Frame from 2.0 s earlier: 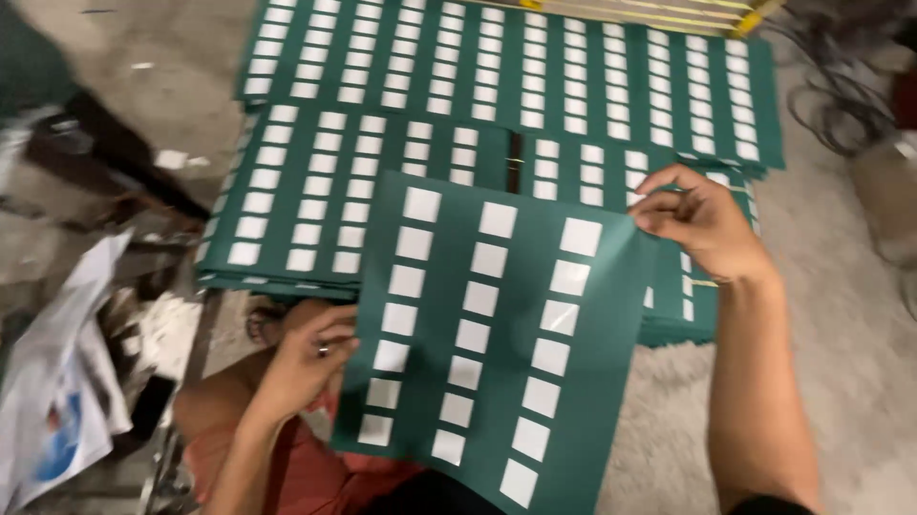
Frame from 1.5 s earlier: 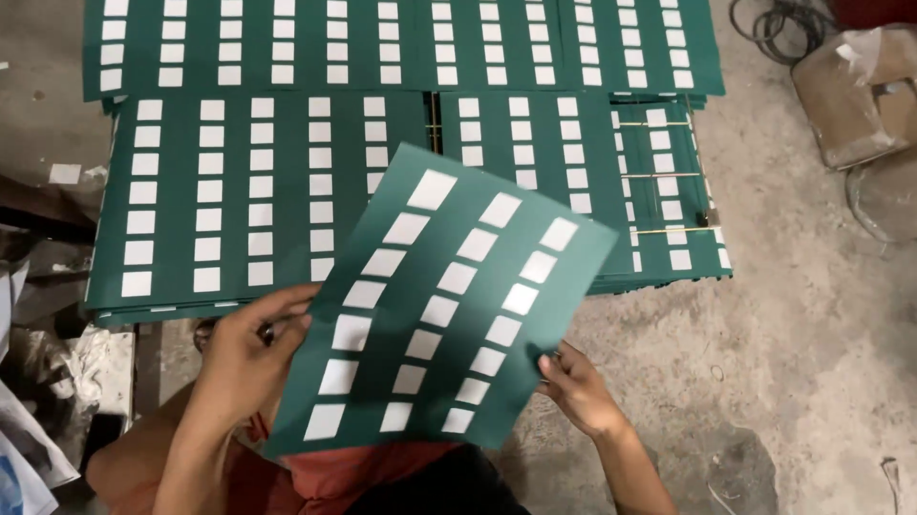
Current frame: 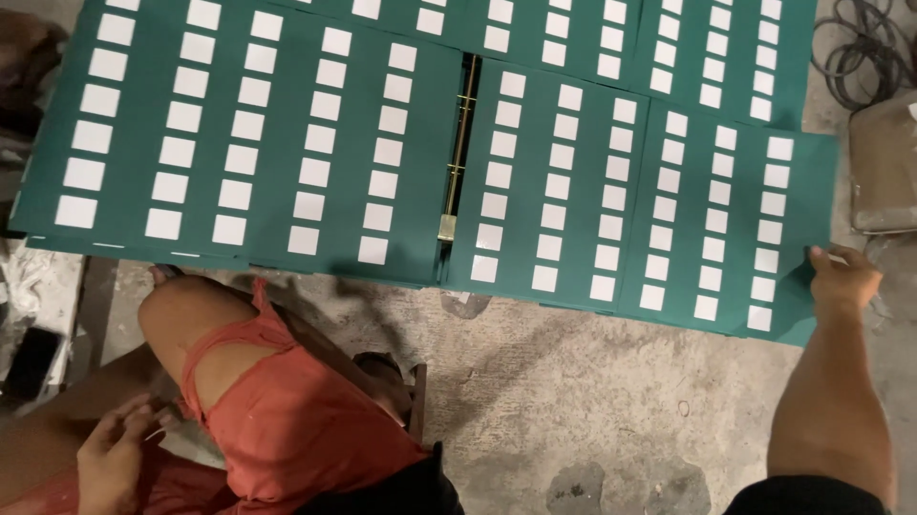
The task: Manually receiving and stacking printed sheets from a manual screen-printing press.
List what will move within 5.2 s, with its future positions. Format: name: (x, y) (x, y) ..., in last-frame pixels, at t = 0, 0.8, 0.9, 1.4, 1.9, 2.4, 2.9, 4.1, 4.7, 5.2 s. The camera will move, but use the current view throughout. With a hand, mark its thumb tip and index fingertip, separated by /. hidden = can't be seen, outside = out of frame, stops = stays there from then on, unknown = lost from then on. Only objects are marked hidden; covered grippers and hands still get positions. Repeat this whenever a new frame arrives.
green sheet with white squares: (728, 222) (679, 285) (679, 285) hidden hidden hidden hidden hidden hidden hidden
yellow wire drying shelf: (451, 186) (474, 145) (478, 137) (508, 84) (460, 203) (400, 196) stops
green sheet with white squares: outside outside outside outside outside outside outside (188, 481) (191, 436) (246, 25)

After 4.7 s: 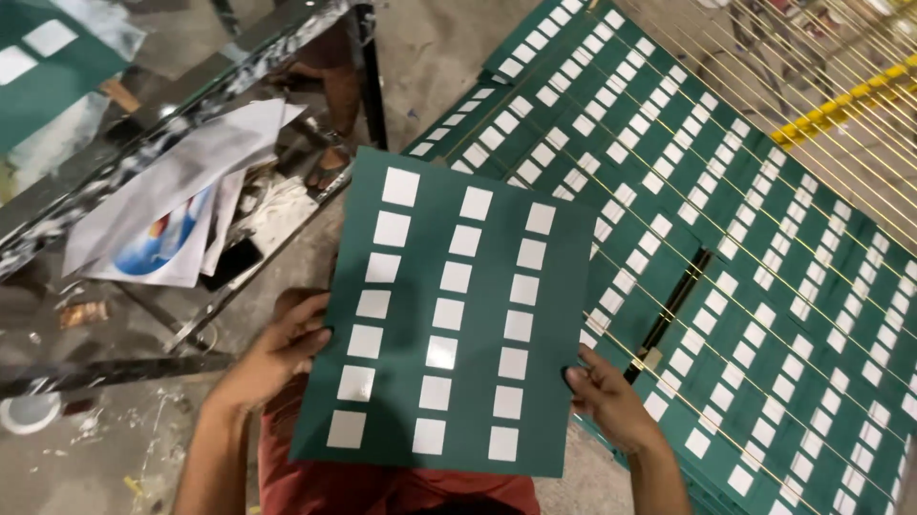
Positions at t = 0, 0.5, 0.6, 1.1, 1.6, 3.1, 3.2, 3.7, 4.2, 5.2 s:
green sheet with white squares: (451, 315) (588, 105) (609, 81) (596, 81) (601, 76) (583, 55) stops
green sheet with white squares: (50, 64) (50, 64) (50, 64) (50, 64) (50, 64) (50, 64) (50, 64) (50, 64) (99, 73) (489, 305)
left hand: (329, 332)/(341, 296) (346, 302)/(357, 284) (345, 311)/(355, 294) (337, 298)/(351, 287) (337, 298)/(351, 287) (337, 298)/(349, 284) (339, 297)/(351, 283) (336, 326)/(341, 291) (299, 335)/(299, 295) (342, 338)/(356, 318)
right hand: (572, 366)/(570, 342) (644, 192)/(649, 183) (651, 165)/(654, 155) (650, 140)/(654, 146) (660, 123)/(666, 125) (558, 118)/(595, 69) (540, 112)/(577, 62) (156, 70)/(171, 43) (159, 29)/(193, 18) (612, 210)/(609, 189)

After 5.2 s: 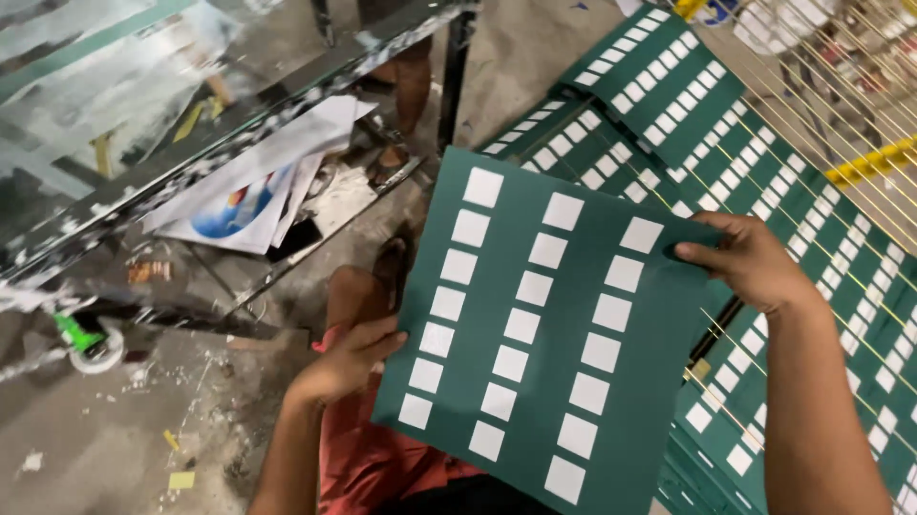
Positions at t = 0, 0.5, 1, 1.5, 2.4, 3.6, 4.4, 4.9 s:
green sheet with white squares: (537, 326) (480, 320) (653, 267) (755, 197) (742, 184) (759, 180) stops
left hand: (400, 342)/(412, 325) (366, 343)/(375, 315) (425, 318)/(432, 266) (377, 356)/(397, 321) (375, 361)/(399, 319) (410, 342)/(410, 310) (382, 359)/(397, 330) (393, 358)/(407, 339)
right hand: (678, 247)/(676, 227) (588, 382)/(592, 354) (715, 363)/(709, 352) (786, 274)/(792, 275) (784, 254)/(795, 255) (431, 355)/(443, 312) (399, 324)/(403, 293) (289, 66)/(313, 46)

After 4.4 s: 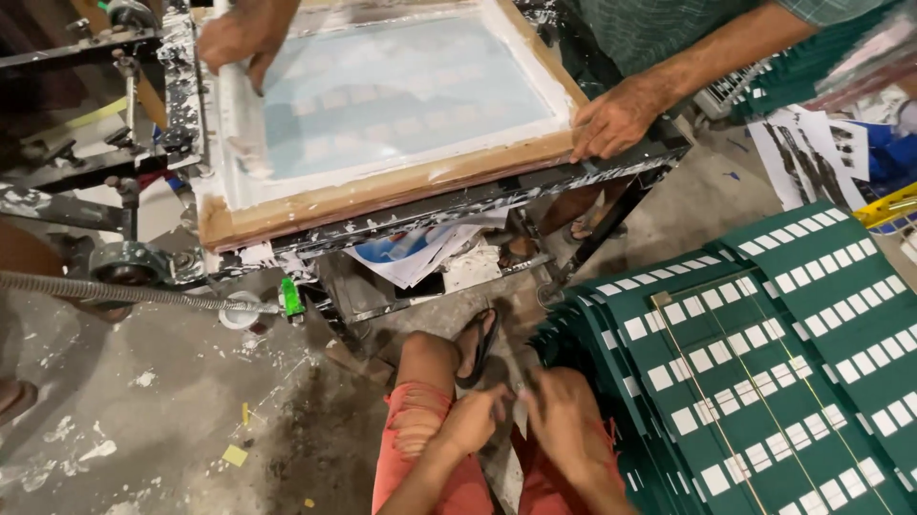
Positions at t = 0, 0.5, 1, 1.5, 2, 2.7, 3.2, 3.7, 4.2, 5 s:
green sheet with white squares: hidden (444, 158) (401, 106) (625, 344) (707, 464) (737, 456) outside outside outside outside
left hand: (484, 415)/(507, 395) (495, 419)/(513, 407) (494, 427)/(518, 408) (442, 333)/(468, 331) (562, 397)/(578, 375) (616, 397)/(627, 374) (604, 394)/(629, 372) (477, 392)/(493, 373) (476, 387)/(493, 374) (514, 411)/(540, 388)
right hand: (520, 390)/(532, 363) (516, 151)/(538, 142) (515, 100)/(529, 95) (835, 339)/(827, 327) (905, 475)/(891, 462) outside outside outside outside (621, 440)/(652, 418)

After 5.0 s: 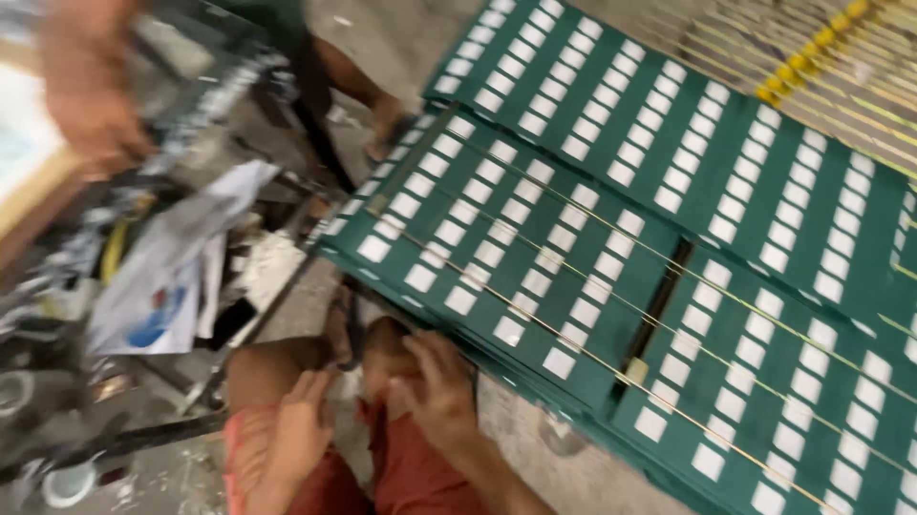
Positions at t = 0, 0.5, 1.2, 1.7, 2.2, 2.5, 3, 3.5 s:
green sheet with white squares: hidden hidden (24, 187) outside outside (61, 274) (455, 405) (583, 353)
left hand: (318, 414)/(333, 373) (333, 415)/(314, 370) (348, 441)/(340, 417) (350, 431)/(351, 401) (362, 419)/(364, 384) (334, 409)/(340, 388) (335, 383)/(358, 344) (449, 341)/(468, 311)
right hand: (403, 380)/(419, 339) (331, 412)/(319, 367) (234, 275)/(236, 240) (107, 140)/(139, 116) outside (284, 155)/(290, 131) (688, 293)/(685, 276) (693, 453)/(694, 418)

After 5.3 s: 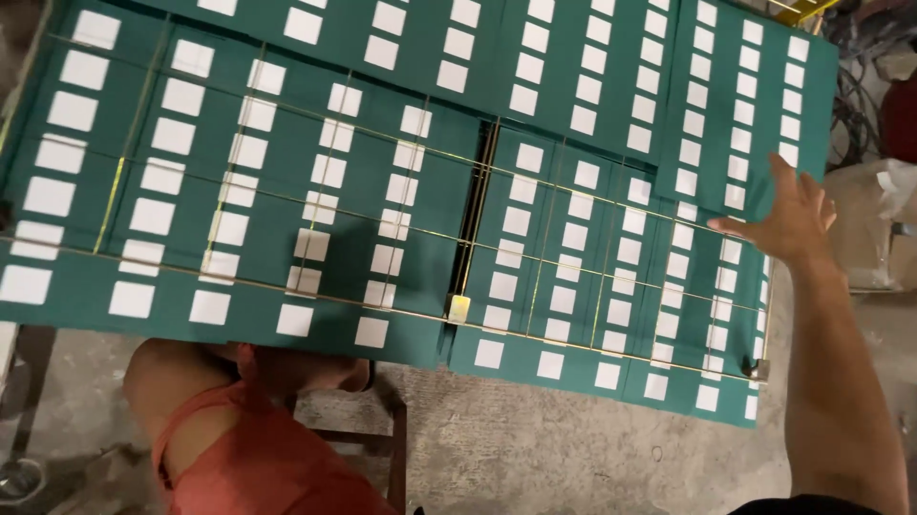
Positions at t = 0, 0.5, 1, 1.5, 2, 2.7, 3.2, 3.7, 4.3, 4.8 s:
green sheet with white squares: hidden hidden hidden hidden outside outside outside outside (125, 482) (161, 192)
right hand: (712, 230)/(778, 155) (712, 221)/(782, 158) (635, 226)/(706, 170) outside/(50, 490) outside/(31, 490) outside outside (180, 331)/(182, 298) (302, 438)/(303, 395) (306, 212)/(316, 208)

